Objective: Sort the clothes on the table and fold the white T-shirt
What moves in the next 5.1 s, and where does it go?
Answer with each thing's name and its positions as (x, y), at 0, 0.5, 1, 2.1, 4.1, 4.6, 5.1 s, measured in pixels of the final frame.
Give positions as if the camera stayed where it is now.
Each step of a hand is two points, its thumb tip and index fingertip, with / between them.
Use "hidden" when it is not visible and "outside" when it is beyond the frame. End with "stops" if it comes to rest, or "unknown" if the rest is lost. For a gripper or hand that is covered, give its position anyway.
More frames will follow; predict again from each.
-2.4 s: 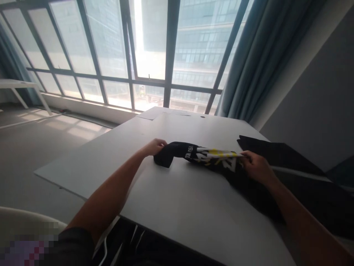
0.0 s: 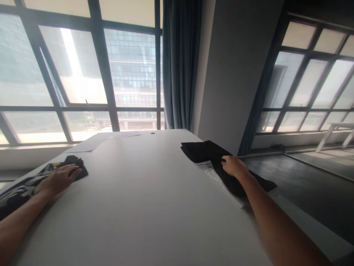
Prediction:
plain black garment: (239, 177) (136, 193) (142, 187) (128, 196) hidden outside outside
white garment: (224, 186) (224, 186) (224, 186) (224, 186) (239, 180) (180, 177) (142, 189)
right hand: (220, 161)/(219, 160) (171, 143)/(178, 154) (187, 150)/(193, 157) (168, 171)/(168, 174) (211, 174)/(215, 170) (185, 155)/(189, 164) (166, 169)/(170, 177)

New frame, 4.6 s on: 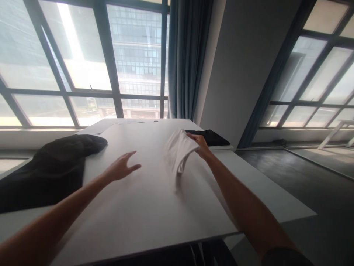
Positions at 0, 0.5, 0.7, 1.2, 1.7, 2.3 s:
white garment: (180, 154) (148, 161) (149, 158) (153, 164) (153, 172) (157, 172)
left hand: (139, 164)/(135, 153) (136, 164)/(139, 158) (128, 160)/(132, 160) (139, 167)/(147, 159) (122, 187)/(132, 169) (118, 150)/(119, 151)
right hand: (185, 137)/(188, 146) (168, 148)/(171, 155) (174, 150)/(176, 154) (176, 147)/(174, 147) (174, 158)/(173, 153) (180, 151)/(182, 155)

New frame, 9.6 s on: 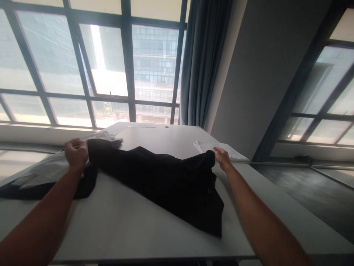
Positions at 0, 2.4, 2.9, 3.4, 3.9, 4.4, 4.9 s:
plain black garment: (169, 181) hidden (89, 157) (86, 151) (77, 158) stops
white T-shirt: (228, 151) (228, 151) (219, 155) (217, 157) (178, 164) (168, 164) (159, 162)
right hand: (210, 146)/(209, 147) (212, 162)/(210, 160) (200, 163)/(199, 162) (201, 162)/(203, 163) (191, 144)/(188, 149) (161, 169)/(163, 173) (201, 141)/(201, 149)

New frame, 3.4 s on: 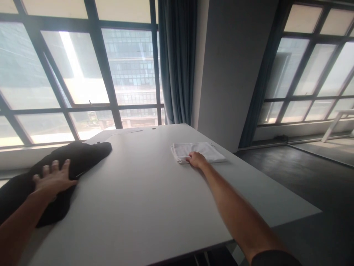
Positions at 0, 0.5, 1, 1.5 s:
plain black garment: (58, 170) (19, 185) stops
white T-shirt: (197, 152) (154, 167) (142, 169) (140, 167)
left hand: (81, 175)/(71, 162) (140, 171)/(141, 167) (141, 176)/(141, 163) unknown
right hand: (186, 159)/(188, 160) (170, 144)/(169, 149) (143, 174)/(147, 178) (180, 140)/(181, 147)

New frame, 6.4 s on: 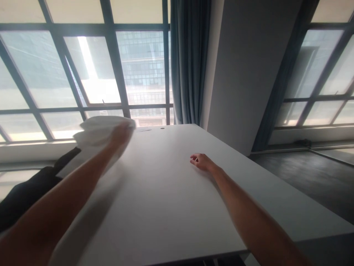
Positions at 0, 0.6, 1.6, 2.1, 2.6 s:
white T-shirt: (100, 137) (163, 161) (162, 171) (163, 171) (161, 163)
left hand: (137, 129)/(137, 128) (143, 171)/(141, 159) (133, 173)/(132, 155) (129, 165)/(132, 163) (103, 157)/(103, 153)
right hand: (191, 161)/(190, 159) (186, 165)/(182, 151) (179, 172)/(179, 170) (193, 160)/(193, 156) (215, 143)/(216, 142)

